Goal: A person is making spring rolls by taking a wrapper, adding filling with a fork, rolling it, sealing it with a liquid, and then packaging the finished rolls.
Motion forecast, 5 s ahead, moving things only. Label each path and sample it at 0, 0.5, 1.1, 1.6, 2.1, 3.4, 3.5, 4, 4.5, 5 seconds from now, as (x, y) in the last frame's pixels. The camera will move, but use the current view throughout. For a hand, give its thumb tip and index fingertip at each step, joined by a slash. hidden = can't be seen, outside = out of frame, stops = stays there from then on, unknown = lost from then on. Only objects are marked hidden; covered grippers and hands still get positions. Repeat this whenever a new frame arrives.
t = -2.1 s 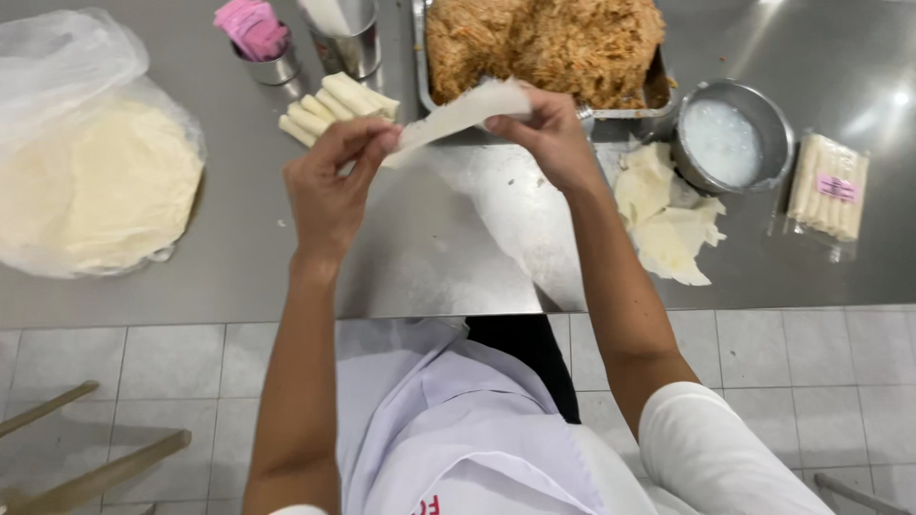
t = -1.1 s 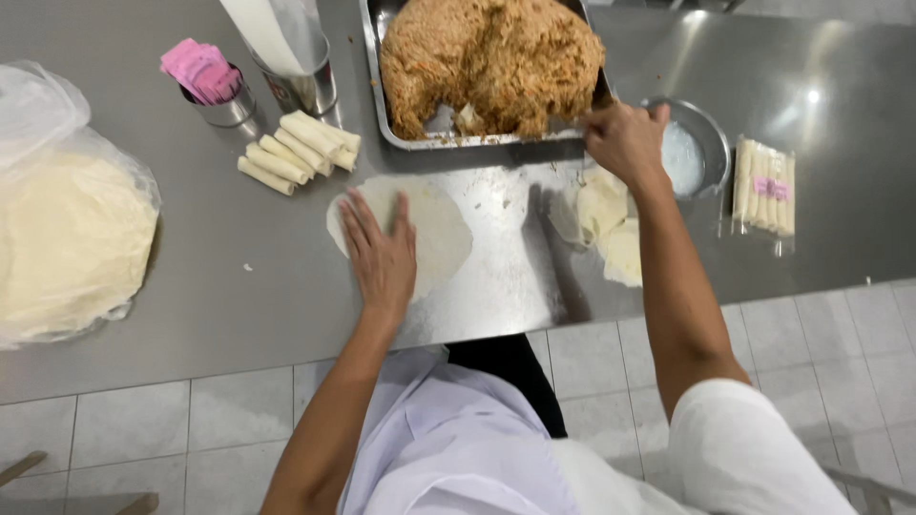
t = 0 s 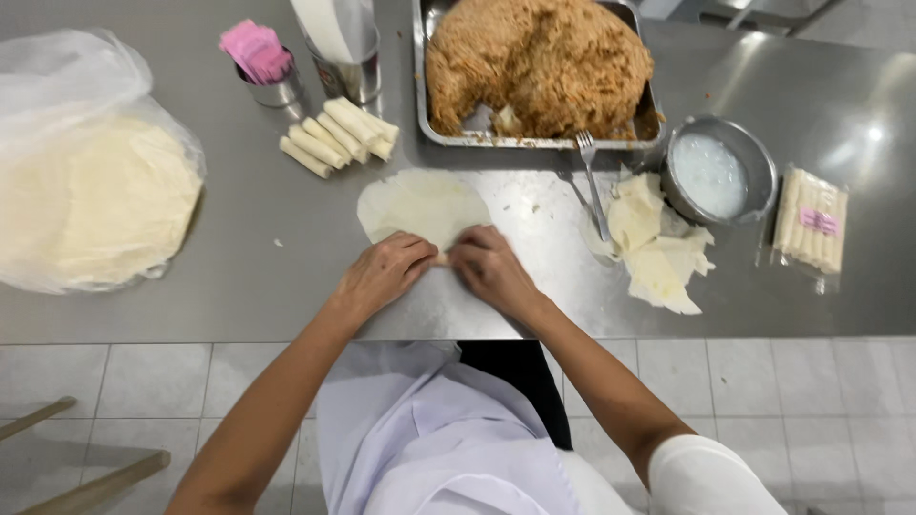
round spring roll wrapper: (424, 216) (415, 203) (421, 197) (434, 257) (431, 259) (433, 248) (431, 245) (429, 234) (430, 217) (278, 159)
left hand: (432, 270)/(433, 266) (407, 240)/(403, 231) (419, 242)/(435, 211) (447, 313)/(450, 295) (447, 312)/(448, 298) (433, 255)/(428, 255) (435, 256)/(435, 254) (430, 243)/(429, 236) (426, 223)/(427, 223) (249, 207)/(247, 198)
right hand: (456, 270)/(453, 268) (425, 244)/(421, 241) (423, 242)/(431, 235) (678, 159)/(658, 169) (441, 234)/(424, 198) (449, 255)/(447, 255) (449, 258)/(442, 252) (436, 252)/(436, 242) (443, 230)/(433, 219) (291, 176)/(288, 169)

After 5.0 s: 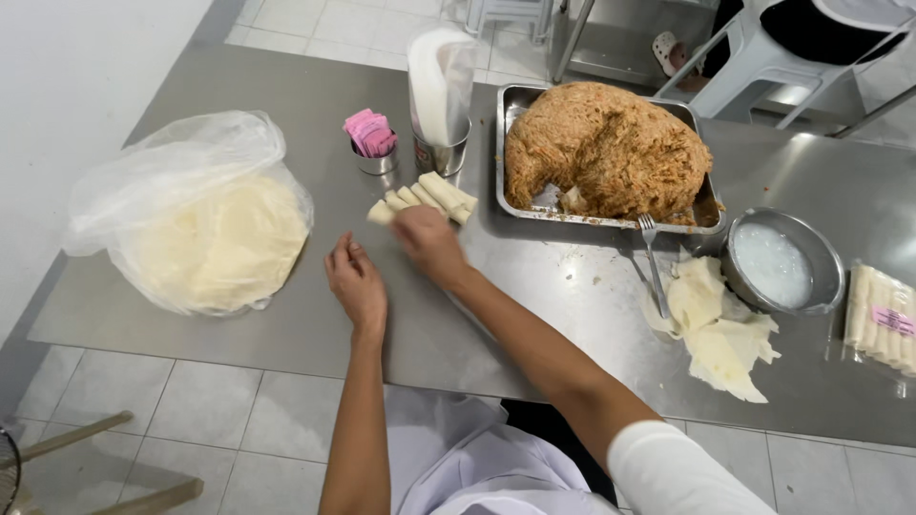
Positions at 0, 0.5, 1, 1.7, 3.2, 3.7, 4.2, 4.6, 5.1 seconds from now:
clear plastic packaging bag: hidden (437, 90) (455, 288) (465, 319) stops
bunch of five spring rolls: (422, 199) (422, 199) (422, 199) (435, 199) (419, 214) (500, 243) (443, 193) (505, 271) (458, 210)
left hand: (353, 253)/(350, 244) (389, 248)/(352, 216) (468, 321)/(464, 288) (407, 203)/(394, 195) (404, 222)/(398, 207) (447, 188)/(433, 179) (411, 201)/(406, 185) (415, 192)/(390, 179) (429, 201)/(433, 201)
right hand: (392, 230)/(392, 224) (458, 129)/(457, 106) (480, 254)/(485, 222) (475, 233)/(471, 225) (413, 232)/(424, 205) (501, 258)/(524, 228) (451, 209)/(472, 172) (498, 288)/(530, 254) (460, 221)/(492, 186)

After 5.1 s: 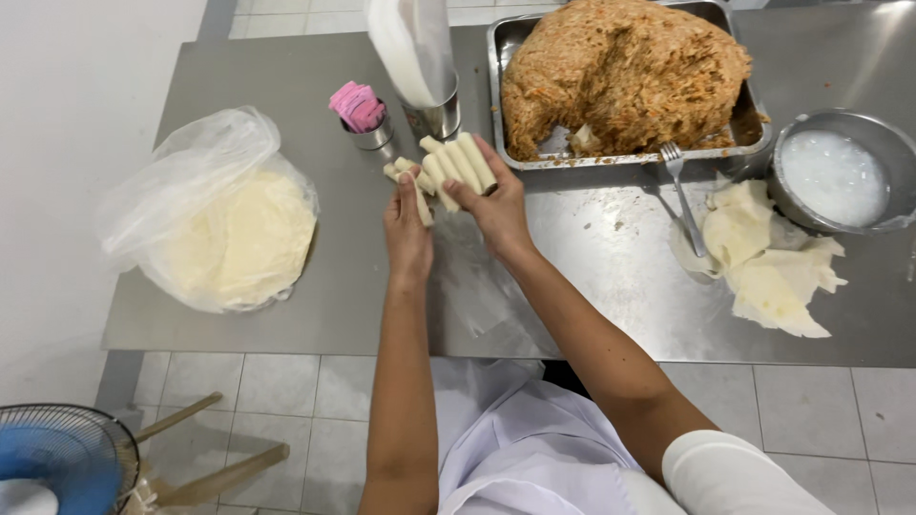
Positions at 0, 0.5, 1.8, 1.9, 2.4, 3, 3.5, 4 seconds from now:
clear plastic packaging bag: (469, 283) (469, 283) (456, 276) (449, 275) (490, 252) (430, 273) (481, 218) (440, 239)
bunch of five spring rolls: (452, 175) (469, 206) (455, 209) (482, 252) (542, 310) (515, 297) (510, 236) (470, 258)
left hand: (409, 172)/(422, 170) (430, 214)/(438, 199) (466, 327)/(466, 317) (462, 320)/(459, 313) (510, 335)/(517, 313) (513, 289)/(511, 280) (518, 278)/(517, 268) (521, 272)/(514, 272)
right hand: (449, 188)/(481, 144) (467, 227)/(494, 172) (448, 236)/(476, 177) (470, 284)/(489, 212) (531, 332)/(541, 286) (507, 329)/(498, 280) (510, 273)/(523, 220) (488, 276)/(495, 283)

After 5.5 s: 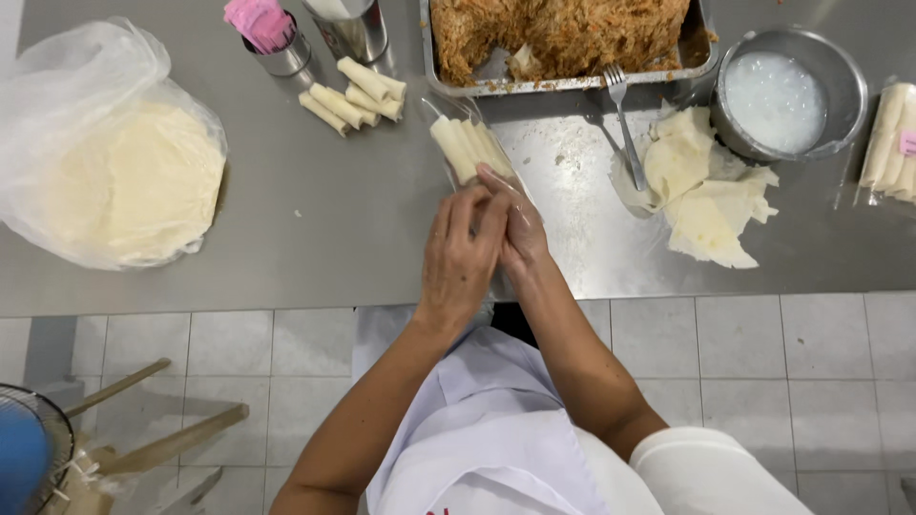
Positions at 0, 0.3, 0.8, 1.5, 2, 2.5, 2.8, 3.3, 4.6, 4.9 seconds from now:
clear plastic packaging bag: (479, 164) (490, 173) (522, 171) (513, 164) (498, 192) (491, 190) (463, 196) (315, 225) (418, 200) (357, 146)
bunch of five spring rolls: (469, 147) (480, 151) (515, 152) (504, 143) (490, 152) (479, 155) (436, 162) (265, 227) (383, 186) (318, 143)
single spring roll: (364, 77) (364, 77) (364, 77) (364, 77) (364, 77) (364, 77) (364, 77) (363, 78) (783, 68) (815, 144)
left hand: (502, 218)/(506, 204) (517, 229)/(525, 205) (565, 264)/(566, 258) (550, 281)/(562, 274) (496, 276)/(498, 276) (514, 243)/(511, 216) (465, 256)/(464, 245) (240, 219)/(242, 201) (343, 183)/(368, 163) (280, 148)/(297, 134)
right hand: (476, 179)/(484, 190) (490, 182)/(492, 189) (525, 186)/(545, 158) (479, 183)/(564, 132) (484, 197)/(538, 144) (469, 212)/(533, 118) (436, 218)/(486, 110) (364, 115)/(364, 69) (802, 79)/(800, 59) (824, 175)/(841, 170)

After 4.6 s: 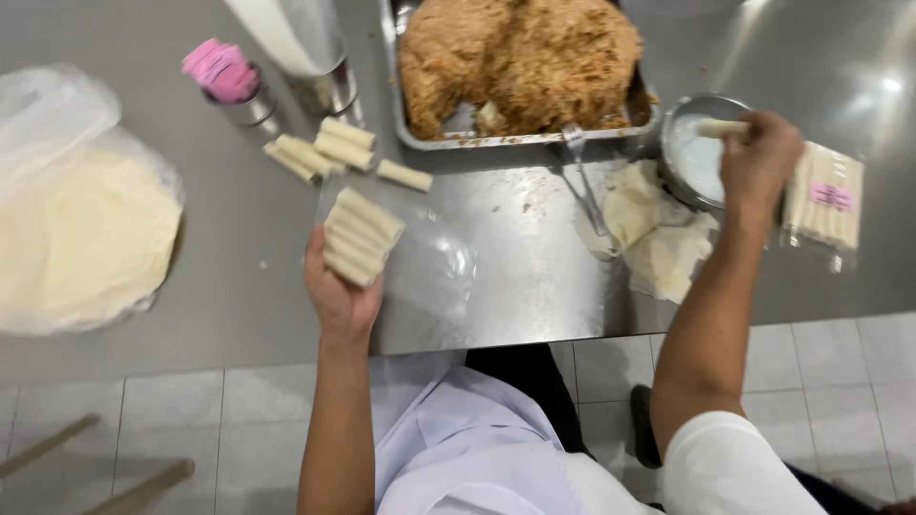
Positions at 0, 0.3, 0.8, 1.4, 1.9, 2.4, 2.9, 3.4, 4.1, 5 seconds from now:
clear plastic packaging bag: (396, 249) (335, 196) (291, 222) (392, 267) (395, 266) (381, 249) (393, 265) (386, 259) (366, 270) (360, 273)
bunch of five spring rolls: (361, 236) (294, 195) (243, 232) (362, 260) (362, 260) (351, 239) (368, 260) (361, 252) (340, 262) (327, 258)
single spring roll: (723, 129) (755, 196) (303, 202) (331, 243) (331, 243) (331, 243) (355, 232) (348, 238) (351, 235) hidden
left hand: (321, 235)/(345, 213) (254, 200)/(271, 185) (156, 256)/(187, 183) (330, 274)/(260, 258) (335, 265)/(305, 248) (349, 250)/(330, 228) (359, 275)/(359, 230) (329, 235)/(361, 226) (306, 216)/(338, 218) unknown
right hand: (738, 136)/(735, 119) (763, 220)/(777, 216) (376, 219)/(377, 199) (446, 302)/(426, 283) (443, 312)/(413, 299) (407, 294)/(391, 296) (416, 300)/(393, 294) (428, 327)/(370, 307) (382, 304)/(372, 286) (395, 311)/(371, 297)

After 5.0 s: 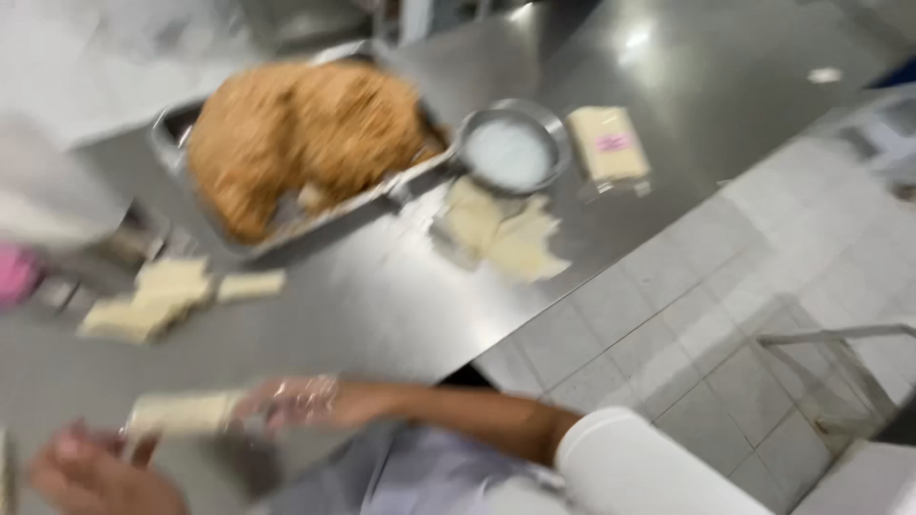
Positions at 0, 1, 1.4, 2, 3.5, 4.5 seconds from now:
clear plastic packaging bag: (229, 411) (270, 400) stops
bunch of five spring rolls: (183, 415) (232, 392) stops
bunch of four spring rolls: (150, 305) (145, 313) (179, 323) (219, 333) (283, 292) (285, 302)
right hand: (283, 430)/(251, 429) (265, 296)/(237, 280) (197, 327)/(191, 302) (207, 358)/(206, 322) (269, 310)/(283, 273) (271, 332)/(291, 272)

